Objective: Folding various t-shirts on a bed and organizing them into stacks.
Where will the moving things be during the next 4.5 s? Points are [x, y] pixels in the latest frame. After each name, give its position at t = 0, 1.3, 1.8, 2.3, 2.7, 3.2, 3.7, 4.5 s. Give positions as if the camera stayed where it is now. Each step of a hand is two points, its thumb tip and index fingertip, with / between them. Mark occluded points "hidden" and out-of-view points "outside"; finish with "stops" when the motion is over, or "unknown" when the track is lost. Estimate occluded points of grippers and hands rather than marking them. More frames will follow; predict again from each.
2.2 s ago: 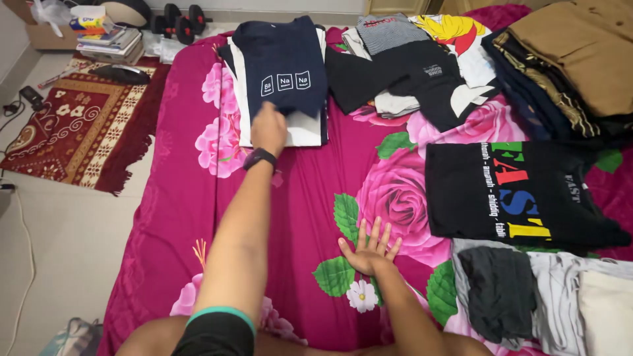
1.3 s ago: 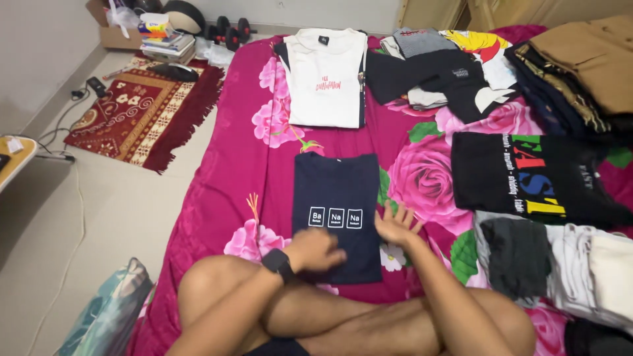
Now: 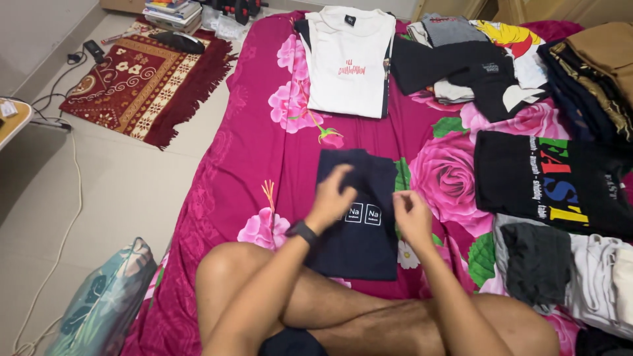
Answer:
navy BaNaNa t-shirt: [356, 212] [379, 196] [421, 216] [393, 213] [386, 213] [387, 219] [427, 222] [466, 192]
left hand: [351, 188]/[350, 166] [383, 222]/[384, 219] [414, 278]/[417, 289] [382, 206]/[382, 189] [366, 182]/[369, 174] [376, 215]/[381, 193] [404, 201]/[413, 180] [410, 125]/[427, 97]
right hand: [398, 196]/[398, 193] [443, 177]/[417, 175] [518, 173]/[488, 157] [449, 177]/[424, 175] [428, 187]/[430, 186] [439, 208]/[430, 194] [487, 201]/[472, 171] [610, 109]/[604, 79]

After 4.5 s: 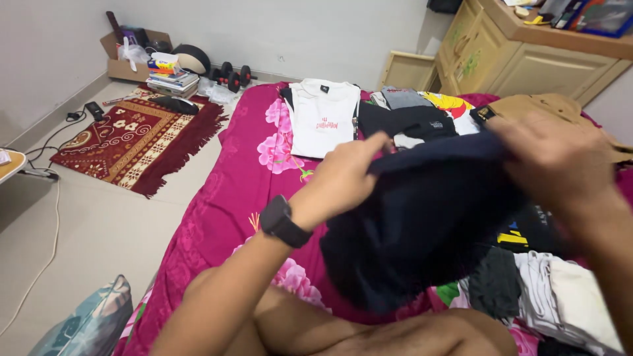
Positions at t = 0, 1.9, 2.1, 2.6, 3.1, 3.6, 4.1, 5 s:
navy BaNaNa t-shirt: [420, 218] [418, 115] [330, 186] [343, 238] [358, 268] [320, 249] [322, 250] [326, 224]
left hand: [371, 165]/[382, 144] [148, 92]/[169, 97] [181, 183]/[200, 180] [184, 236]/[199, 237] [186, 189]/[184, 200] [220, 187]/[221, 186] [214, 227]/[217, 225] [243, 211]/[244, 208]
right hand: [510, 152]/[500, 131] [527, 198]/[503, 178] [501, 250]/[479, 230] [527, 344]/[505, 320] [522, 232]/[511, 225] [425, 259]/[403, 243] [406, 245]/[408, 234] [420, 235]/[430, 224]

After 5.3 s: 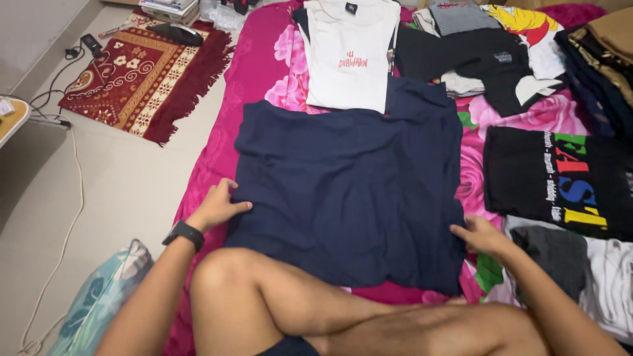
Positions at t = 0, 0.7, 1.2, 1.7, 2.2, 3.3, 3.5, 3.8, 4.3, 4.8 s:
navy BaNaNa t-shirt: [348, 190] [351, 182] [355, 180] [348, 178] [344, 195] [340, 173] [342, 163] [339, 174] stops
left hand: [249, 206]/[234, 186] [239, 235]/[241, 221] [230, 213]/[225, 211] [233, 237]/[223, 198] [206, 243]/[218, 212] [227, 213]/[224, 209] [214, 208]/[213, 206] [210, 221]/[208, 219] stops
right hand: [452, 228]/[459, 230] [501, 243]/[509, 245] [506, 251]/[519, 254] [455, 257]/[465, 221] [497, 289]/[469, 265] [437, 232]/[447, 221] [472, 207]/[463, 208] [448, 223]/[441, 229] [457, 220]/[449, 226] [456, 223]/[465, 225]

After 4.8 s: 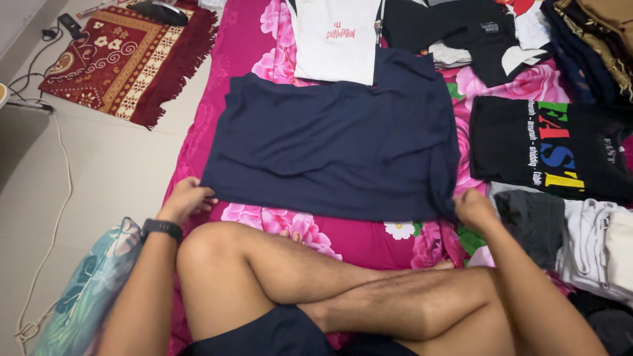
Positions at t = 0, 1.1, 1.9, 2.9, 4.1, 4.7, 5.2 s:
navy BaNaNa t-shirt: [336, 143] [340, 146] [341, 144] [336, 143] [337, 157] [334, 157] [343, 146]
left hand: [211, 190]/[209, 189] [223, 178]/[215, 156] [218, 181]/[214, 159] [211, 179]/[206, 158] [237, 173]/[240, 155] [231, 199]/[227, 184] [211, 147]/[209, 139]
right hand: [452, 192]/[461, 194] [448, 188]/[451, 192] [439, 191]/[441, 192] [438, 207]/[448, 190] [424, 183]/[452, 157] [439, 211]/[434, 202] [520, 166]/[519, 168]

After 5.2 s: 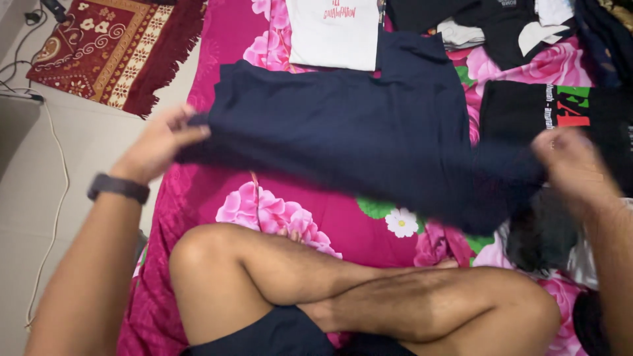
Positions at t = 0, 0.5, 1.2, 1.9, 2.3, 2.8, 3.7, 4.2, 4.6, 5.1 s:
navy BaNaNa t-shirt: [346, 129] [353, 105] [334, 161] [343, 147] [351, 143] [349, 161] [312, 133] [358, 141] stops
left hand: [204, 135]/[201, 126] [184, 117]/[180, 104] [197, 207]/[207, 193] [221, 203]/[223, 203] [218, 181]/[209, 170] [319, 162]/[285, 137] [309, 184]/[302, 168] [267, 189]/[266, 176] [268, 176]/[242, 157] [262, 175]/[243, 160]
right hand: [541, 144]/[539, 147] [594, 145]/[580, 162] [473, 221]/[474, 217] [477, 170]/[481, 171] [432, 165]/[439, 150] [359, 149]/[363, 127] [408, 151]/[421, 128] [473, 190]/[484, 175] [472, 195]/[497, 185] [482, 187]/[495, 184]

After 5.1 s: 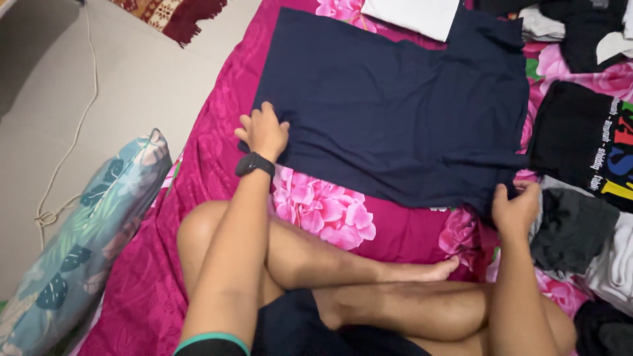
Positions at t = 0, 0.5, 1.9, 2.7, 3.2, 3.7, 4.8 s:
navy BaNaNa t-shirt: [394, 114] [394, 118] [388, 119] [386, 124] [380, 130] [377, 118] [380, 126]
left hand: [287, 128]/[271, 109] [274, 115]/[259, 113] [260, 127]/[248, 126] [257, 119]/[237, 115] [342, 138]/[343, 128] [473, 157]/[456, 163] [447, 133]/[433, 111]
right hand: [504, 187]/[518, 187] [503, 188]/[511, 186] [507, 192]/[510, 190] [507, 175]/[521, 175] [508, 161]/[514, 157] [527, 163]/[527, 154] [490, 164]/[504, 154]

